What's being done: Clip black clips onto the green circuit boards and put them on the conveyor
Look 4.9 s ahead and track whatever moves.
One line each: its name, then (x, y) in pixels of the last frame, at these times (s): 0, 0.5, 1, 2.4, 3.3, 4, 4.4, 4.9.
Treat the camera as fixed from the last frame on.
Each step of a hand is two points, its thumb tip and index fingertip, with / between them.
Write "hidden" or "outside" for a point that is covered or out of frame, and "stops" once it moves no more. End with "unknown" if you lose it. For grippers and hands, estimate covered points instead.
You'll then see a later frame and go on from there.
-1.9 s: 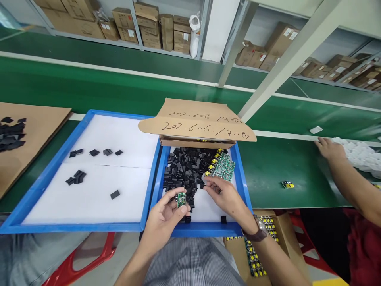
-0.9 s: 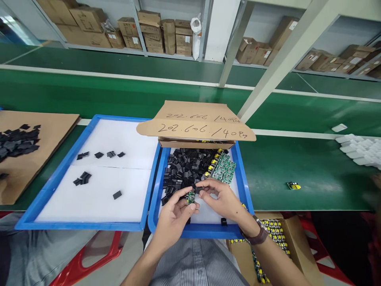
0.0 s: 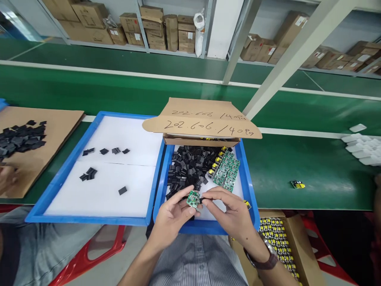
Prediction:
small green circuit board with yellow transformer: (193, 199) (204, 207) (204, 211) (210, 222) (207, 221) (209, 226) (214, 228) (213, 229)
black plastic clip: (202, 199) (208, 206) (208, 211) (212, 222) (211, 221) (213, 225) stops
left hand: (195, 208)/(193, 187) (204, 216)/(204, 198) (206, 218)/(209, 202) (210, 231)/(215, 214) (210, 230)/(211, 213) (212, 233)/(215, 218) (215, 233)/(222, 215) (214, 234)/(217, 219)
right hand: (206, 202)/(201, 198) (213, 210)/(206, 211) (213, 211)/(206, 214) (215, 221)/(213, 222) (214, 222)/(212, 220) (215, 225)/(214, 229) (220, 224)/(217, 223) (218, 224)/(218, 223)

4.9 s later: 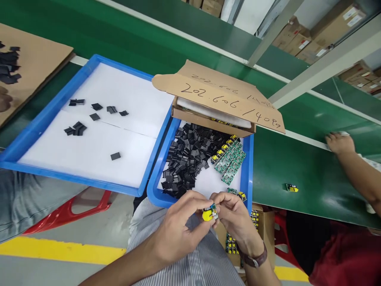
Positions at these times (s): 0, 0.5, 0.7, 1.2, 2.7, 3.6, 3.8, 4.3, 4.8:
small green circuit board with yellow transformer: (209, 213) (202, 206) (200, 205) (203, 208) (205, 211) (200, 204) (199, 206) (198, 208) (196, 204)
black plastic clip: (208, 207) (208, 206) (206, 205) (207, 207) hidden (206, 201) (206, 203) (203, 204) (198, 202)
left hand: (209, 217)/(217, 205) (207, 215)/(208, 200) (205, 214)/(205, 200) (204, 214)/(211, 205) (204, 215)/(212, 201) (200, 209)/(204, 196) (199, 211)/(204, 198) (197, 212)/(203, 200) (195, 208)/(201, 196)
right hand: (215, 209)/(214, 208) (211, 205)/(211, 205) (210, 207)/(210, 207) (209, 208)/(210, 211) (213, 207)/(210, 204) (204, 216)/(206, 198) (203, 216)/(203, 201) (202, 216)/(202, 206) (202, 214)/(201, 202)

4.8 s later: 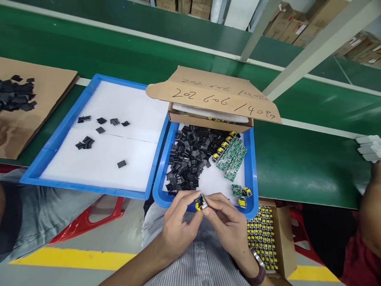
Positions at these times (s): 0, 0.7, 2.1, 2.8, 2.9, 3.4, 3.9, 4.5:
small green circuit board with yellow transformer: (201, 203) (305, 162) stops
small green circuit board with yellow transformer: (247, 191) (247, 191) (185, 177) (188, 181) (185, 179) (196, 194) (209, 190) (208, 183)
black plastic clip: hidden hidden hidden hidden (200, 172) (205, 192) (221, 195) (216, 190)
left hand: (199, 206)/(204, 194) (212, 199)/(218, 187) (184, 185)/(183, 171) (199, 177)/(199, 178) (197, 177)/(195, 172) (199, 194)/(204, 194) (207, 196)/(205, 182) (198, 180)/(204, 177)
right hand: (206, 211)/(204, 200) (310, 156)/(303, 159) (207, 163)/(203, 162) (208, 182)/(197, 175) (209, 181)/(198, 173) (207, 196)/(204, 190) (223, 197)/(223, 193) (218, 192)/(221, 190)

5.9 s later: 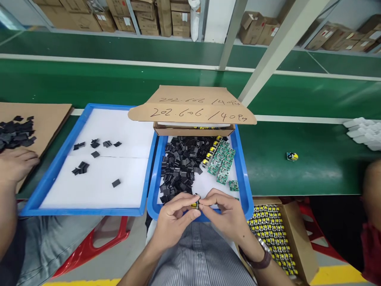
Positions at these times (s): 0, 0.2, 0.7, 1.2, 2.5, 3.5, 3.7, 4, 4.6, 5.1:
small green circuit board with yellow transformer: (195, 204) (196, 204) (194, 206) (222, 182) (303, 164) stops
strip of green circuit boards: (226, 166) (226, 166) (226, 166) (226, 166) (222, 165) (215, 175) (216, 170) (212, 175) (212, 175) (209, 173)
left hand: (199, 214)/(200, 199) (198, 212)/(201, 195) (195, 210)/(198, 192) (206, 201)/(203, 180) (206, 170)/(213, 173) (215, 179)/(216, 167) (215, 174)/(214, 161) (212, 179)/(218, 165) (209, 178)/(218, 170) (212, 177)/(215, 170)
right hand: (201, 206)/(199, 207) (204, 206)/(201, 196) (199, 215)/(196, 202) (226, 186)/(227, 183) (231, 163)/(228, 152) (224, 182)/(218, 163) (223, 172)/(216, 166) (223, 180)/(219, 164) (220, 180)/(216, 167) (229, 165)/(224, 159)

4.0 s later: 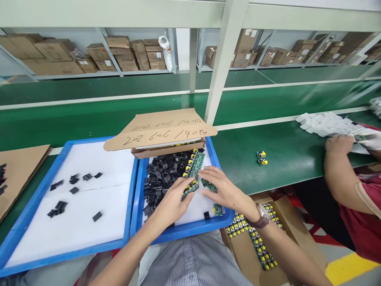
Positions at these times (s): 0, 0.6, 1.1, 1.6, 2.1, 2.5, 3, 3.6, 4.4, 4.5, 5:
strip of green circuit boards: (191, 188) (191, 189) (189, 187) (200, 190) hidden hidden hidden hidden hidden hidden hidden
strip of green circuit boards: (197, 164) (197, 164) (197, 164) (197, 164) (197, 164) (197, 164) (190, 170) (193, 180) (188, 172) (187, 169) (190, 173)
strip of green circuit boards: (190, 163) (190, 163) (190, 163) (190, 163) (191, 154) (192, 154) (172, 162) stops
left hand: (193, 192)/(196, 178) (189, 192)/(196, 182) (192, 190)/(194, 183) (199, 198)/(205, 188) (191, 172)/(194, 164) (182, 164)/(187, 158) (192, 180)/(194, 168) (190, 185)/(193, 176) (185, 175)/(182, 165) (185, 174)/(184, 165) (187, 179)/(186, 177)
right hand: (201, 191)/(195, 176) (201, 191)/(195, 179) (205, 176)/(201, 171) (205, 195)/(200, 171) (202, 166)/(200, 156) (200, 159)/(200, 150) (197, 166)/(192, 152) (195, 183)/(189, 172) (189, 175)/(188, 168) (191, 172)/(190, 165) (192, 180)/(188, 170)

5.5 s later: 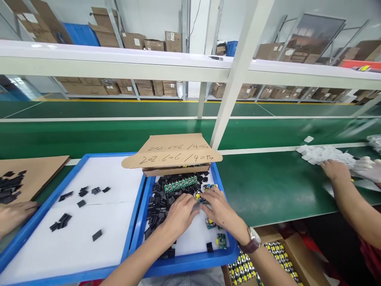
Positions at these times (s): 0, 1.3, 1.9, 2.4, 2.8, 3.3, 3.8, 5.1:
strip of green circuit boards: (180, 184) (194, 206) (197, 198) (197, 198) (199, 198) hidden hidden hidden
small green circuit board with yellow transformer: hidden hidden hidden hidden hidden (162, 212) (158, 226) (184, 239)
left hand: (196, 207)/(198, 206) (196, 214)/(199, 206) (196, 208)/(196, 196) (198, 205)/(199, 194) (196, 204)/(195, 195) (158, 210)/(161, 202) (156, 228)/(161, 217) (184, 248)/(186, 226)
right hand: (203, 205)/(198, 196) (202, 209)/(195, 204) (203, 203)/(199, 194) (201, 203)/(196, 188) (204, 202)/(202, 195) (200, 208)/(195, 204) (189, 207)/(188, 211) (196, 241)/(191, 238)

